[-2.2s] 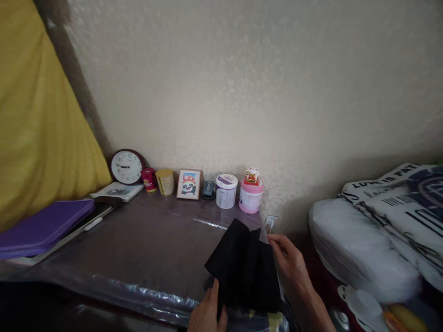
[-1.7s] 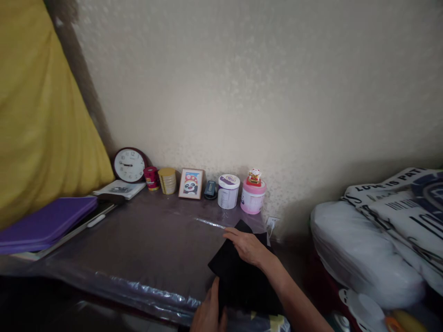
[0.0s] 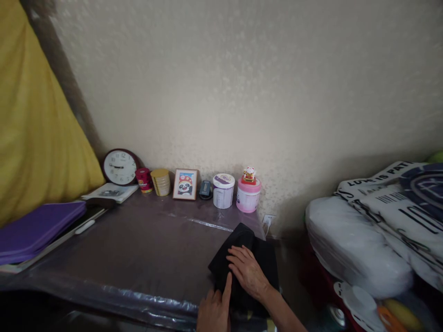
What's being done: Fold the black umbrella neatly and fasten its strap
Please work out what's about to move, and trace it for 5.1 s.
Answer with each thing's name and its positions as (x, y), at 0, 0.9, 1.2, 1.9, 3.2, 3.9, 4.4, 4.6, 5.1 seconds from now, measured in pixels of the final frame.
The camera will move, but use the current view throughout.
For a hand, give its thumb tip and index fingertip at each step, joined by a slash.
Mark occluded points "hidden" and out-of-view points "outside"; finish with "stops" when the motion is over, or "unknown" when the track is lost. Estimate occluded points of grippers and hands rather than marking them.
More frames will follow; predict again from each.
left hand: (219, 312)/(229, 275) (220, 316)/(222, 276) (222, 315)/(222, 276) (225, 309)/(220, 273) (224, 310)/(220, 275) (223, 312)/(229, 276) (224, 312)/(222, 273) stops
right hand: (232, 265)/(225, 259) (233, 236)/(231, 235) (237, 237)/(235, 235) (270, 276)/(270, 269) (223, 249)/(229, 238) (218, 258)/(217, 247) (228, 268)/(221, 264) (230, 248)/(225, 247) (239, 226)/(235, 228)

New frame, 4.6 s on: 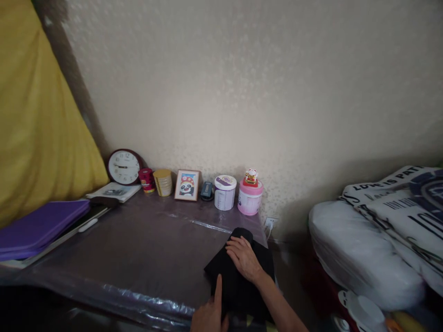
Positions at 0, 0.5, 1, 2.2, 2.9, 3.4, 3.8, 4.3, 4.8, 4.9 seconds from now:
left hand: (221, 318)/(218, 276) (222, 315)/(218, 275) (224, 309)/(218, 275) (227, 308)/(219, 275) (228, 308)/(219, 278) (227, 313)/(221, 282) (226, 312)/(224, 283) (226, 311)/(220, 277) stops
right hand: (230, 251)/(224, 250) (239, 229)/(235, 230) (273, 263)/(271, 261) (257, 283)/(261, 270) (223, 266)/(225, 251) (219, 271)/(213, 269) (220, 275)/(213, 275) (232, 261)/(224, 258) (239, 232)/(236, 226) (237, 235)/(235, 228)

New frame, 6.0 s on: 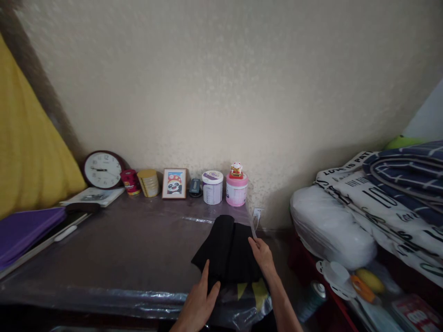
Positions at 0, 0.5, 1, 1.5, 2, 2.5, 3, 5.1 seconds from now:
left hand: (217, 280)/(207, 260) (217, 280)/(207, 260) (216, 282)/(207, 261) (214, 290)/(206, 264) stops
right hand: (251, 239)/(249, 241) (249, 233)/(246, 235) (222, 223)/(223, 219) (217, 227)/(219, 223) (217, 239)/(213, 234) (222, 232)/(217, 227) (220, 232)/(215, 228) (245, 268)/(243, 265)

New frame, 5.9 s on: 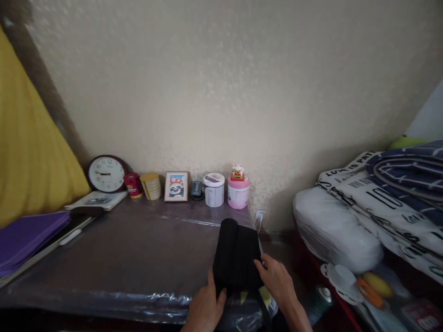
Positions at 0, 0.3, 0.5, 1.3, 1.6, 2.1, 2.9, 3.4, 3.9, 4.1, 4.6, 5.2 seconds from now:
left hand: (221, 287)/(212, 266) (222, 287)/(211, 266) (222, 287)/(212, 266) (221, 304)/(220, 268) (219, 304)/(224, 272) (218, 302)/(218, 270) (220, 299)/(211, 268) (222, 293)/(213, 267) stops
right hand: (257, 261)/(258, 266) (250, 249)/(250, 243) (231, 236)/(232, 230) (214, 245)/(215, 237) (210, 245)/(211, 234) (217, 259)/(210, 259) (223, 223)/(220, 224) (262, 240)/(260, 238) (260, 257)/(260, 253) (258, 258)/(257, 254) (239, 240)/(239, 235) (214, 245)/(215, 238)

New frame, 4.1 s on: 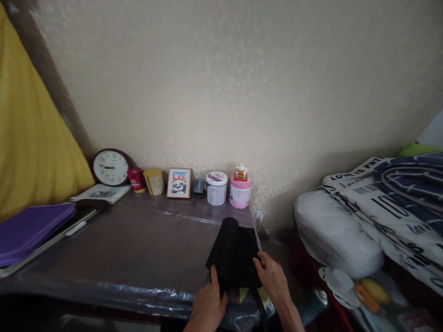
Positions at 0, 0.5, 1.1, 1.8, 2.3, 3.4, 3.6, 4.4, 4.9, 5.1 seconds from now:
left hand: (222, 292)/(212, 267) (222, 292)/(213, 267) (221, 292)/(212, 269) (221, 292)/(220, 272) (220, 293)/(214, 260) (221, 289)/(213, 259) (222, 289)/(212, 260) (221, 288)/(213, 265) (222, 297)/(214, 267) (220, 300)/(219, 268)
right hand: (258, 260)/(257, 255) (241, 242)/(240, 236) (215, 244)/(216, 237) (212, 254)/(206, 248) (220, 248)/(214, 248) (254, 254)/(254, 251) (247, 253)/(247, 247) (216, 248)/(217, 236) (215, 249)/(218, 238) (214, 252)/(214, 242)

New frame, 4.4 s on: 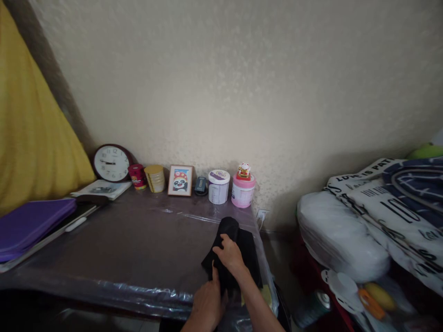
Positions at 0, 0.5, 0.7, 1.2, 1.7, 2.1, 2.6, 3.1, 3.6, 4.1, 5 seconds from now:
left hand: (222, 290)/(214, 265) (224, 299)/(215, 268) (221, 302)/(220, 269) (221, 295)/(217, 269) (220, 297)/(212, 264) (220, 295)/(211, 263) stops
right hand: (217, 248)/(219, 236) (216, 250)/(220, 237) (215, 253)/(216, 242) (217, 263)/(210, 262) (221, 239)/(215, 239) (228, 218)/(224, 217) (249, 228)/(247, 223) (250, 247)/(249, 244) (228, 238)/(229, 229) (215, 245)/(217, 234) (222, 253)/(215, 251)

